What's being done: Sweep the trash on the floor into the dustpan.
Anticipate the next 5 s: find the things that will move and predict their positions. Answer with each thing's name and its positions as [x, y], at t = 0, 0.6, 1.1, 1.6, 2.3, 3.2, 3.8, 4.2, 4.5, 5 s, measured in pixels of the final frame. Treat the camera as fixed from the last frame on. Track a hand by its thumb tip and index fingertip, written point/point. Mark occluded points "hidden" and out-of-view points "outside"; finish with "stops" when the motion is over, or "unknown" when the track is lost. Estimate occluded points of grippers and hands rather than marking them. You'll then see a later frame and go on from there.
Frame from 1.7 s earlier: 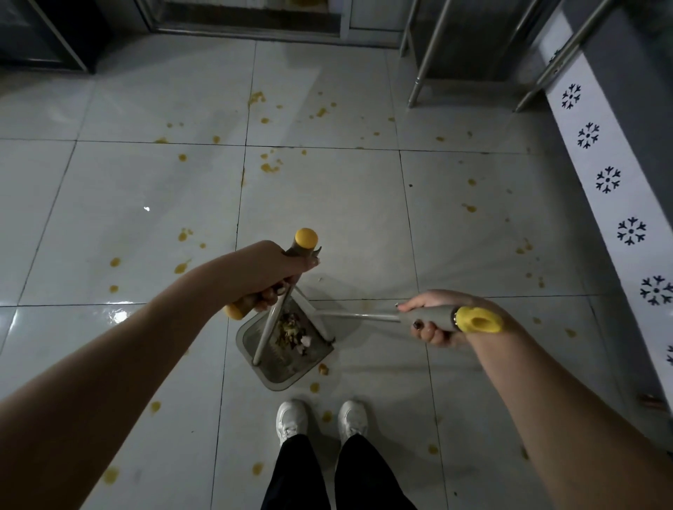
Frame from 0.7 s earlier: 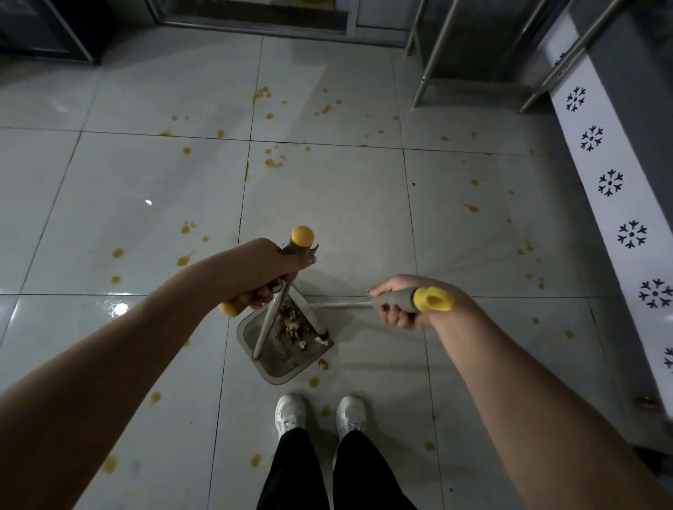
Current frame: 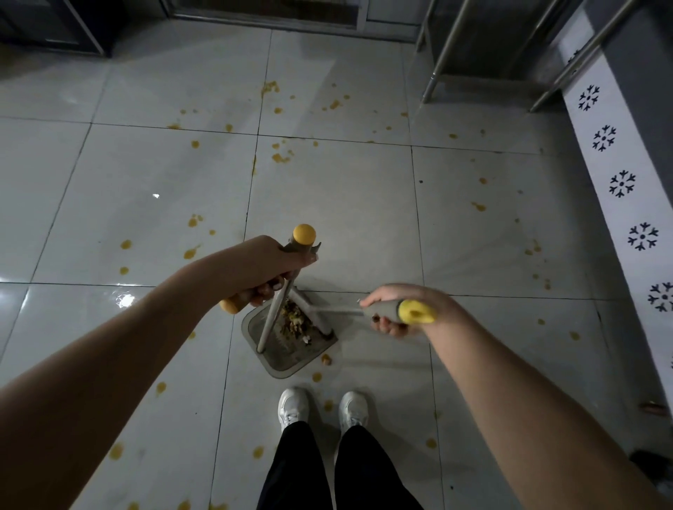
grey long-handled dustpan: [281, 321] [277, 324] [274, 325] [271, 327] [249, 344] [178, 369] [174, 346] [177, 340] [178, 334] [174, 339]
grey broom with yellow tip: [352, 310] [347, 316] [356, 310] [356, 305] [347, 315] [317, 322] [298, 325] [311, 293] [291, 318] [298, 308]
pile of food scraps: [296, 322] [296, 325] [293, 323] [285, 335] [238, 338] stops
left hand: [319, 257]/[284, 280] [312, 256]/[276, 278] [307, 260]/[270, 284] [308, 261]/[273, 284] [285, 282]/[251, 308] [217, 295]/[171, 327] [216, 270]/[174, 297] [225, 263]/[183, 290] [221, 259]/[182, 285] [220, 265]/[178, 291]
right hand: [358, 308]/[371, 319] [350, 318]/[363, 327] [364, 314]/[378, 324] [373, 293]/[386, 304] [359, 307]/[371, 318] [328, 328]/[333, 336] [296, 341]/[302, 349] [329, 285]/[341, 296] [297, 322]/[307, 331] [306, 313]/[315, 322]

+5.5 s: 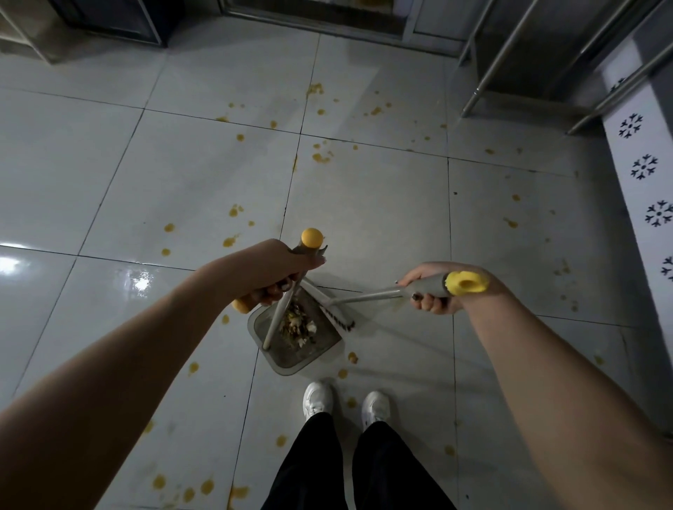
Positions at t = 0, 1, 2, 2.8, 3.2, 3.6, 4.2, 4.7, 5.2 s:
grey long-handled dustpan: [286, 321] [284, 329] [338, 362] [339, 366] [347, 371] [352, 382] [357, 376] [366, 374] [365, 379]
grey broom with yellow tip: [379, 295] [371, 304] [388, 250] [377, 249] [383, 303] [396, 287] [389, 273] [405, 272] [392, 295]
pile of food scraps: [298, 324] [298, 324] [324, 353] [340, 355] [354, 362] [368, 375] [366, 367] [390, 371] [373, 371]
left hand: [329, 256]/[292, 278] [326, 264]/[289, 286] [316, 294]/[304, 335] [326, 305]/[318, 345] [333, 303]/[326, 340] [335, 316]/[327, 354] [343, 309]/[334, 345] [350, 311]/[342, 348] [349, 312]/[341, 352]
right hand: [397, 289]/[410, 298] [380, 299]/[391, 310] [392, 253]/[398, 258] [384, 253]/[392, 257] [398, 317]/[411, 317] [410, 270]/[425, 273] [398, 274]/[408, 275] [414, 250]/[432, 253] [402, 288]/[413, 288]

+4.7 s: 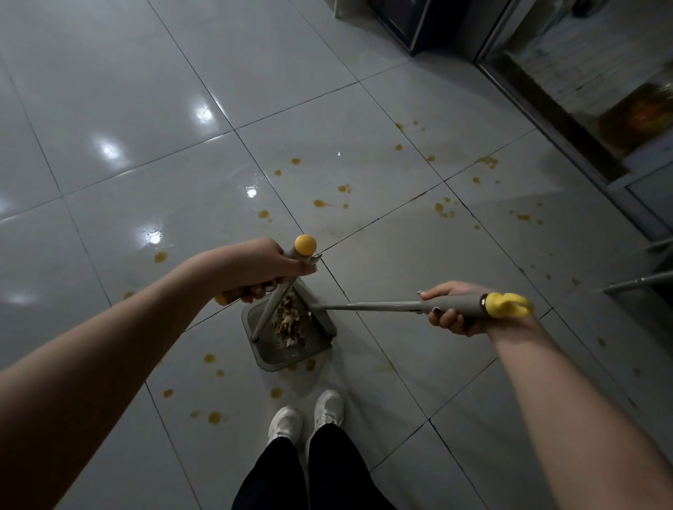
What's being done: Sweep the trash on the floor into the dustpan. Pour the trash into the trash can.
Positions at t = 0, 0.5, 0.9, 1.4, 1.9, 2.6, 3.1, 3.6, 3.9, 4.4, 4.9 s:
grey long-handled dustpan: [278, 318] [274, 318] [271, 318] [270, 320] [269, 322] [265, 329] [273, 358] [351, 452] outside outside hidden
grey broom with yellow tip: [391, 306] [367, 316] [395, 304] [376, 323] [385, 322] [384, 327] [399, 349] [496, 438] outside outside hidden
pile of food scraps: [289, 323] [285, 322] [285, 322] [283, 326] [281, 331] [280, 337] [288, 367] [357, 475] outside outside hidden
left hand: [314, 268]/[283, 284] [313, 268]/[279, 284] [311, 267]/[279, 283] [309, 268]/[276, 284] [312, 270]/[279, 285] [307, 272]/[273, 287] [325, 292]/[286, 305] [442, 337]/[381, 346] outside/[577, 499] unknown
right hand: [416, 299]/[426, 313] [380, 320]/[387, 327] [420, 301]/[431, 312] [398, 316]/[412, 328] [411, 316]/[426, 325] [401, 324]/[416, 336] [422, 334]/[422, 352] [554, 421]/[547, 431] outside unknown

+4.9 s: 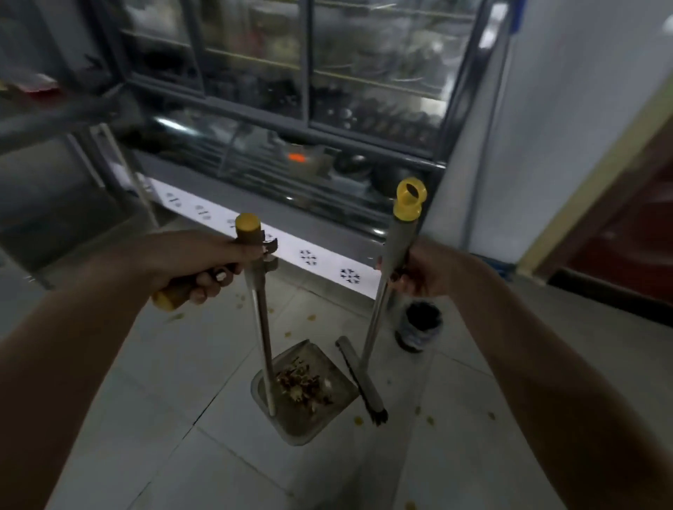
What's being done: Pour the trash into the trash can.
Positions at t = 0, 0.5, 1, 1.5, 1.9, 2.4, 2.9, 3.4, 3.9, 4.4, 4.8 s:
grey long-handled dustpan: [284, 368] [418, 379] [637, 386] outside outside outside outside [652, 251] [630, 283] [595, 277] [523, 267]
grey broom with yellow tip: [377, 313] [529, 359] outside outside outside outside [660, 210] [636, 233] [621, 244] [602, 238] [583, 229]
pile of food scraps: [301, 386] [422, 408] [622, 419] outside outside outside outside [650, 262] [632, 288] [602, 283] [534, 278]
left hand: [267, 253]/[235, 270] [461, 250]/[429, 255] [666, 254]/[630, 254] outside outside outside outside/[659, 175] [608, 211]/[613, 211] [567, 240]/[574, 245] [534, 236]/[530, 242] [472, 225]/[469, 227]
right hand: [385, 254]/[380, 272] [575, 285]/[567, 297] outside outside outside outside [661, 167]/[652, 181] [638, 192]/[637, 201] [624, 208]/[623, 218] [606, 199]/[604, 213] [608, 186]/[599, 193]

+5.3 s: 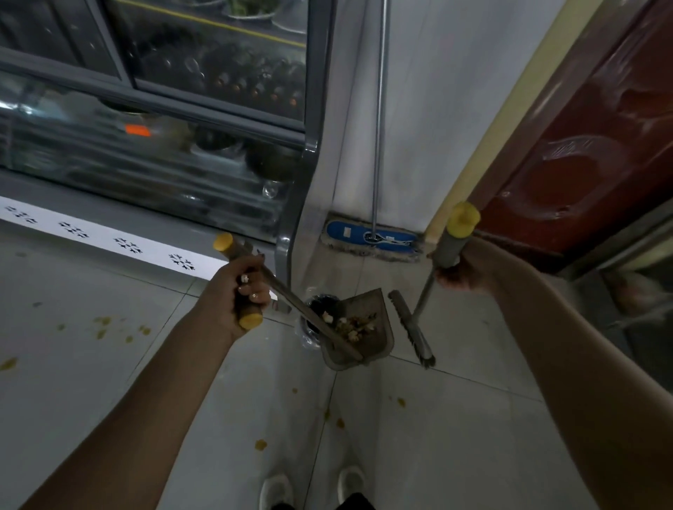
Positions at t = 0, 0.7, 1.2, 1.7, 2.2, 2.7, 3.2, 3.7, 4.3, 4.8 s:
grey long-handled dustpan: [331, 324] [310, 313] [316, 320] [319, 329] [318, 331] [316, 332] [303, 339] [299, 340] [300, 344] [291, 351]
grey broom with yellow tip: [428, 289] [378, 334] [377, 343] [380, 350] [383, 346] [384, 342] [372, 349] [351, 365] [342, 371] [350, 373]
pile of food scraps: [353, 327] [326, 308] [328, 312] [328, 320] [330, 323] [323, 326] [305, 333] [299, 333] [299, 338] [292, 343]
left hand: [263, 261]/[256, 264] [237, 265]/[229, 287] [259, 286]/[261, 296] [276, 298]/[260, 327] [258, 289]/[248, 325] [235, 317]/[226, 351] [211, 340]/[220, 359] [192, 362]/[223, 364] [246, 366]/[252, 380] [230, 396]/[213, 423]
right hand: [440, 241]/[431, 257] [374, 300]/[374, 306] [374, 313]/[375, 319] [380, 315]/[379, 325] [378, 308]/[381, 318] [383, 308]/[380, 318] [368, 315]/[366, 326] [355, 327]/[353, 335] [347, 332]/[347, 340] [360, 334]/[355, 343]

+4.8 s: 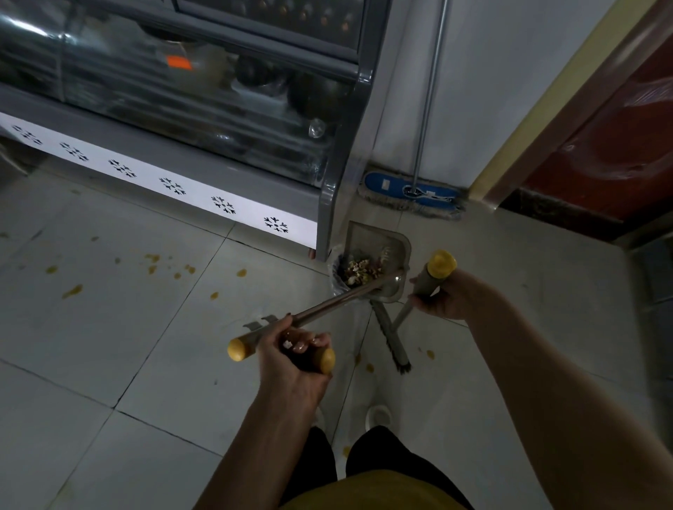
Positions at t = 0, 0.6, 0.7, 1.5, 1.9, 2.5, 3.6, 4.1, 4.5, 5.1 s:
grey long-handled dustpan: [360, 279] [353, 285] [351, 285] [335, 295] [333, 296] [330, 295] [326, 284] [329, 280] [334, 280] [411, 268]
grey broom with yellow tip: [406, 311] [395, 311] [392, 313] [374, 325] [373, 328] [372, 328] [365, 323] [367, 317] [372, 318] [425, 320]
pile of food scraps: [362, 271] [355, 276] [352, 278] [335, 291] hidden hidden hidden hidden hidden hidden
left hand: [299, 317]/[287, 338] [269, 322]/[288, 334] [262, 327]/[285, 336] [225, 354]/[241, 362] [214, 354]/[220, 365] [207, 335]/[218, 341] [184, 331]/[201, 323] [190, 321]/[210, 315] [202, 307]/[220, 300] [349, 203]/[360, 220]
right hand: [418, 275]/[413, 283] [404, 274]/[401, 282] [403, 275]/[399, 282] [378, 289]/[376, 296] [379, 291]/[380, 298] [378, 292]/[377, 298] [372, 284]/[370, 291] [373, 280]/[368, 286] [380, 280]/[376, 288] [440, 285]/[435, 296]

